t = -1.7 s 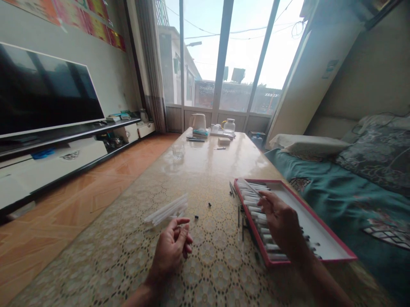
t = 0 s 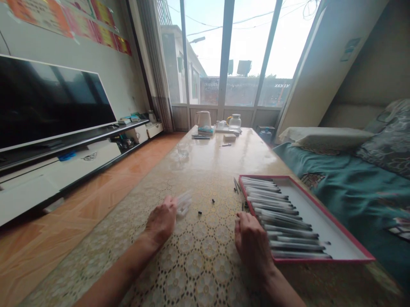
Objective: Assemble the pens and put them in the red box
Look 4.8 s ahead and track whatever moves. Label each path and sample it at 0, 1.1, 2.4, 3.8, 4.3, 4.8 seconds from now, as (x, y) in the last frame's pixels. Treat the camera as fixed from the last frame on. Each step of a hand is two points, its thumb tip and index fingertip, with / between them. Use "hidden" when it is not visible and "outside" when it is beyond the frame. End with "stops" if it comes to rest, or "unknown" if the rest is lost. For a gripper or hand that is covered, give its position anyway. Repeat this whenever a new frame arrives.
translucent pen barrel: (173, 207) (203, 225) (174, 223) (186, 225) (180, 220) (176, 221)
thin black ink refill: (243, 207) (232, 215) (195, 217) (187, 215) hidden hidden
left hand: (176, 211)/(179, 208) (195, 229)/(203, 222) (173, 219)/(176, 221) (190, 224)/(194, 224) (181, 222)/(181, 219) (182, 223)/(181, 221)
right hand: (239, 221)/(236, 222) (242, 232)/(240, 233) (231, 228)/(231, 236) (220, 231)/(220, 241) (221, 228)/(216, 231) (211, 220)/(202, 216)

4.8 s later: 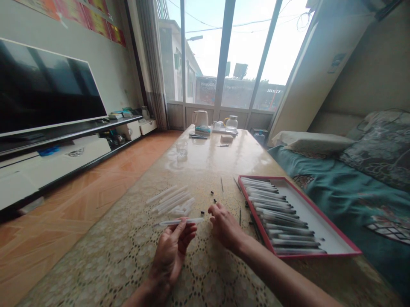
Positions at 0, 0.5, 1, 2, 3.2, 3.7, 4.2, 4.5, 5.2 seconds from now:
translucent pen barrel: (182, 222) (188, 224) (198, 226) (201, 229) (202, 230) (202, 230) (203, 231) (208, 229) (226, 222)
small black pen end plug: (202, 213) (221, 219) (223, 230) (225, 234) (224, 234) (225, 237) hidden hidden hidden
left hand: (188, 223)/(187, 221) (194, 224)/(191, 222) (204, 226)/(201, 224) (207, 231)/(207, 229) (208, 231)/(207, 230) (208, 230)/(207, 229) (210, 232)/(209, 231) (206, 229)/(207, 226) (210, 253)/(214, 235)
right hand: (215, 220)/(206, 216) (219, 220)/(219, 224) (223, 232)/(225, 232) (225, 237)/(224, 240) (226, 237)/(225, 245) (226, 237)/(226, 251) (226, 235)/(229, 256) (231, 230)/(233, 254) (234, 232)/(230, 236)

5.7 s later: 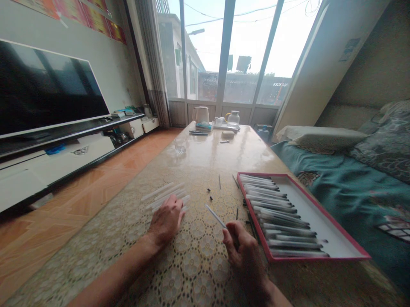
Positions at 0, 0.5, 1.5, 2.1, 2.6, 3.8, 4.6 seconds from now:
translucent pen barrel: (220, 222) (220, 223) (211, 235) (213, 238) (215, 238) (258, 185) hidden
translucent pen cap: (174, 208) (197, 228) (192, 227) (197, 235) (199, 236) hidden hidden
left hand: (183, 211)/(185, 212) (201, 227)/(200, 227) (197, 226)/(196, 229) (200, 236)/(198, 235) (203, 237)/(202, 236) (183, 213)/(181, 211) (167, 209)/(171, 205)
right hand: (225, 231)/(225, 237) (227, 234)/(223, 233) (221, 243)/(216, 243) (222, 242)/(222, 251) (223, 242)/(224, 251) (256, 188)/(251, 185) (234, 224)/(232, 223)

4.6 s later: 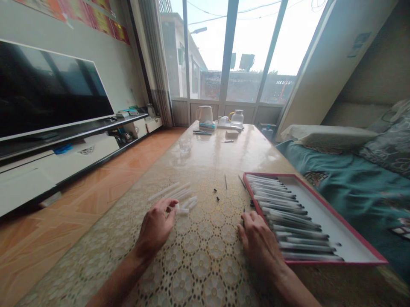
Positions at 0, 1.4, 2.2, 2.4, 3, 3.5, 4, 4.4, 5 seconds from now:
translucent pen barrel: (174, 200) (208, 233) (196, 231) (185, 217) (191, 223) (197, 221) (189, 221) (188, 222) (198, 226)
thin black ink refill: (244, 212) (245, 227) (230, 221) (223, 227) (215, 234) hidden hidden hidden hidden
small black pen end plug: (218, 199) (218, 199) (218, 199) (218, 199) (218, 199) (218, 199) (218, 199) (217, 197) (224, 231)
left hand: (175, 209)/(179, 204) (201, 233)/(209, 229) (200, 226)/(187, 203) (188, 216)/(188, 215) (192, 219)/(192, 220) (191, 223)/(191, 221) (190, 221)/(189, 221) (191, 219)/(189, 221) (199, 224)/(198, 224)
right hand: (242, 225)/(240, 224) (250, 238)/(246, 238) (239, 238)/(239, 243) (237, 241)/(238, 246) (230, 244)/(228, 249) (245, 222)/(236, 227) (228, 215)/(222, 213) (219, 200)/(215, 200) (224, 236)/(225, 236)

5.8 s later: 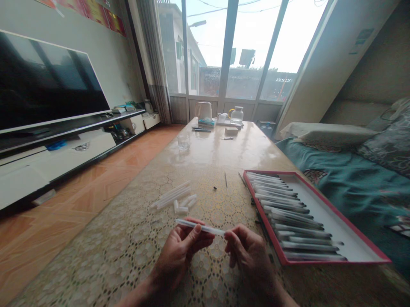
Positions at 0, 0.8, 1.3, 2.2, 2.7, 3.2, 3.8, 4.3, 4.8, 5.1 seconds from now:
translucent pen barrel: (200, 227) (201, 226) (201, 226) (202, 226) (204, 229) (211, 236) (230, 221) (230, 222) (228, 232) (224, 235)
translucent pen cap: (176, 206) (176, 206) (176, 206) (176, 206) (176, 206) (176, 206) (175, 206) (175, 207) (200, 227) (199, 228)
left hand: (204, 227)/(202, 226) (206, 225)/(203, 225) (205, 225)/(203, 225) (203, 227)/(202, 224) (205, 228)/(206, 226) (216, 240)/(216, 233) (179, 207)/(191, 207) (178, 208)/(184, 208) (204, 229)/(203, 227) (203, 230)/(203, 228)
right hand: (227, 232)/(226, 244) (228, 236)/(227, 248) (229, 235)/(228, 248) (229, 237)/(227, 245) (229, 237)/(233, 261) (223, 244)/(219, 248) (236, 230)/(233, 238) (235, 231)/(233, 237) (241, 243)/(236, 243) (238, 245)/(232, 245)

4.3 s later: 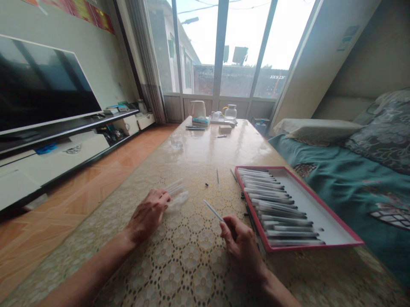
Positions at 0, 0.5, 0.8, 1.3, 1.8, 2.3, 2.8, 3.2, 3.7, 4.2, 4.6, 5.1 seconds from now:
translucent pen barrel: (217, 216) (215, 226) (211, 228) (207, 230) (210, 237) (246, 195) (263, 176) (257, 176) hidden hidden hidden hidden
translucent pen cap: (167, 205) (190, 222) (188, 224) (190, 228) (193, 235) hidden hidden hidden hidden hidden hidden hidden
translucent pen barrel: hidden hidden hidden hidden hidden (164, 197) (164, 197) (164, 197) (164, 197) (164, 197) (159, 202) (174, 216)
thin black ink refill: (217, 176) (217, 176) (217, 176) (217, 176) (217, 176) (217, 176) (217, 176) (217, 176) (217, 176) (217, 176) (216, 176) (220, 185)
left hand: (169, 206)/(175, 205) (191, 224)/(192, 222) (191, 225)/(192, 223) (193, 229)/(194, 228) (196, 238)/(196, 234) (185, 216)/(184, 207) (179, 211)/(178, 206) (178, 212)/(178, 207) (159, 206)/(163, 198) (163, 208)/(166, 206) (163, 207)/(166, 207) (172, 209)/(170, 211)
right hand: (222, 224)/(220, 230) (228, 235)/(222, 235) (225, 237)/(220, 237) (217, 235)/(215, 237) (216, 240)/(220, 249) (253, 203)/(246, 197) (272, 179)/(268, 179) (260, 185)/(255, 183) (237, 216)/(233, 216) (230, 202)/(227, 203) (217, 184)/(221, 184) (226, 194)/(227, 194)

